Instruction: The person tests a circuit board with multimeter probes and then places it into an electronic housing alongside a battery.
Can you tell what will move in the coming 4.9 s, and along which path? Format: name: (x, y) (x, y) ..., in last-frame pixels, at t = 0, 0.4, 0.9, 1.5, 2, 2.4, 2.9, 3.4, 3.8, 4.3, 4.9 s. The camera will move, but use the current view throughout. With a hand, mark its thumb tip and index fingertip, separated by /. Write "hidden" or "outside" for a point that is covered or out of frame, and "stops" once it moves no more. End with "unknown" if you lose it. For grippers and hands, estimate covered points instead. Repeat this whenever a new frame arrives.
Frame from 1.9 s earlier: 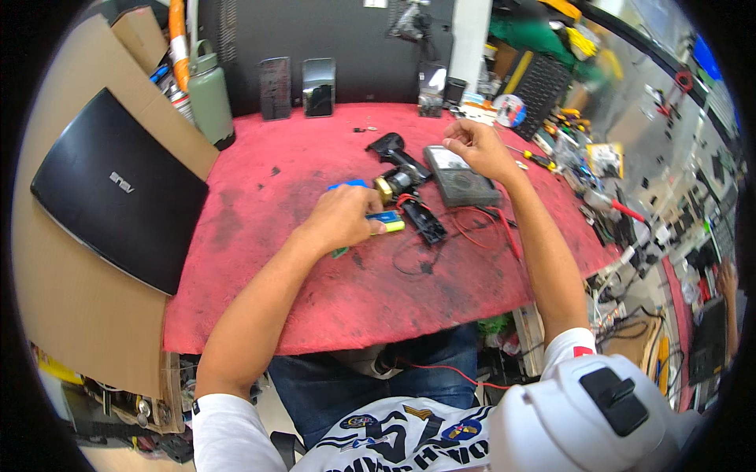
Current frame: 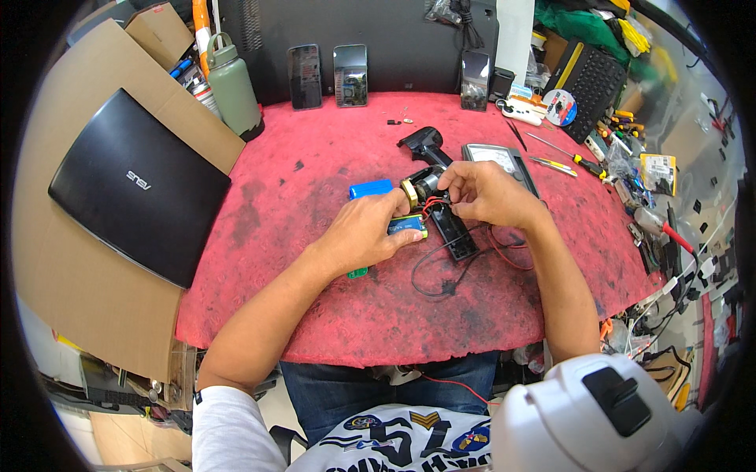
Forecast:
black open housing half with motor: (442, 215) (442, 215) (442, 215) (442, 215) (442, 215) (442, 215) (442, 215) (436, 214) (424, 219) (420, 223) (429, 218)
small green circuit board: (358, 271) (358, 271) (358, 271) (358, 271) (358, 271) (358, 271) (358, 271) (356, 274) (336, 268) hidden hidden
left hand: (413, 238)/(398, 216) (414, 240)/(400, 218) (411, 240)/(399, 221) (411, 239)/(401, 218) (413, 239)/(402, 218) (413, 239)/(402, 218) (413, 238)/(402, 218) (400, 242)/(397, 215) (406, 236)/(396, 203) (420, 254)/(404, 222) (414, 254)/(400, 221)
right hand: (454, 212)/(444, 193) (452, 198)/(448, 189) (460, 178)/(459, 171) (462, 186)/(444, 161) (476, 179)/(454, 157) (472, 182)/(445, 157) (478, 173)/(458, 154) (450, 205)/(443, 166) (439, 197)/(435, 175) (434, 201)/(429, 185) (451, 173)/(448, 168)

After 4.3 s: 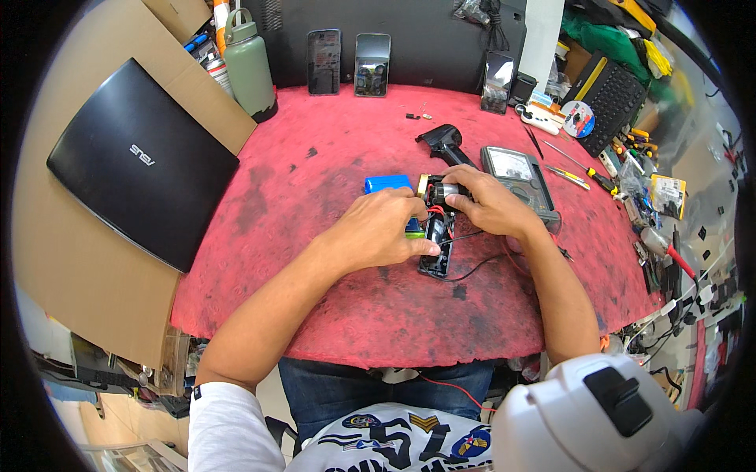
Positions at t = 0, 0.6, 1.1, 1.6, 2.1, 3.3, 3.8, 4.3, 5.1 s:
left hand: (432, 254)/(417, 220) (425, 253)/(413, 219) (425, 254)/(413, 218) (425, 254)/(413, 219) (426, 254)/(414, 220) (430, 253)/(416, 216) (430, 252)/(418, 212) (431, 251)/(423, 202) (432, 254)/(428, 211)
right hand: (448, 201)/(444, 184) (468, 174)/(465, 169) (462, 188)/(457, 185) (472, 170)/(462, 163) (490, 170)/(487, 176) (464, 195)/(468, 160) (470, 188)/(476, 155) (472, 188)/(479, 159) (476, 182)/(482, 161)

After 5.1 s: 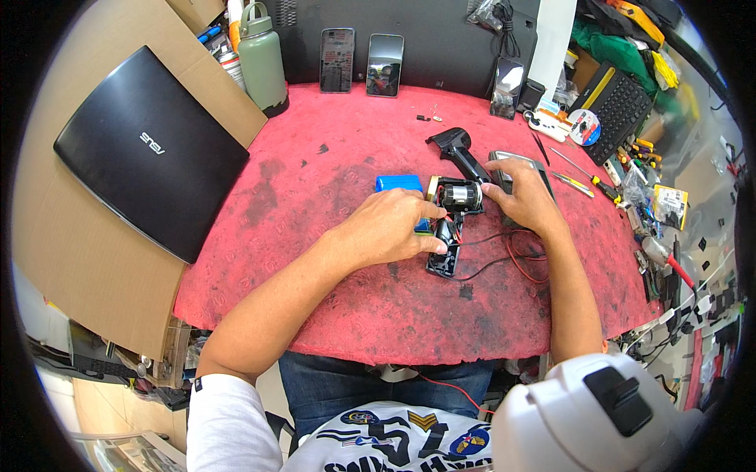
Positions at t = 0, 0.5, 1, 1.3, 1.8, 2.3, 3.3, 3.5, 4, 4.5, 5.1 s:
left hand: (440, 254)/(436, 213) (439, 253)/(438, 210) (439, 250)/(428, 192) (434, 239)/(422, 202) (413, 239)/(416, 212) (419, 240)/(420, 213) (420, 240)/(418, 214) (421, 240)/(418, 213) (423, 238)/(420, 212) (432, 224)/(422, 199) (432, 193)/(430, 173)
right hand: (484, 186)/(490, 166) (478, 196)/(486, 167) (478, 200)/(481, 169) (481, 192)/(479, 171) (482, 203)/(479, 180) (473, 205)/(472, 184) (461, 210)/(459, 206) (460, 209)/(457, 203) (456, 218)/(458, 209) (464, 217)/(465, 212) (455, 209)/(456, 196)

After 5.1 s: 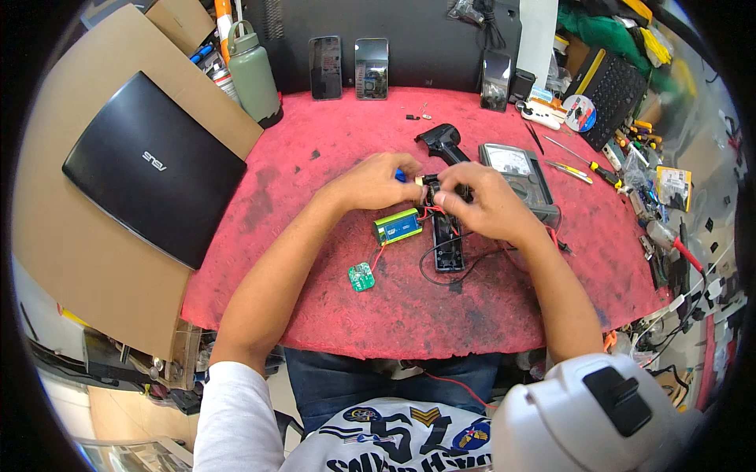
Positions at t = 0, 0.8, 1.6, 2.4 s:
gold-rimmed end cap: (419, 185) (416, 182) (412, 140) (396, 146)
left hand: (422, 190)/(421, 171) (418, 195)/(415, 168) (413, 156)/(411, 133) (429, 198)/(424, 195)

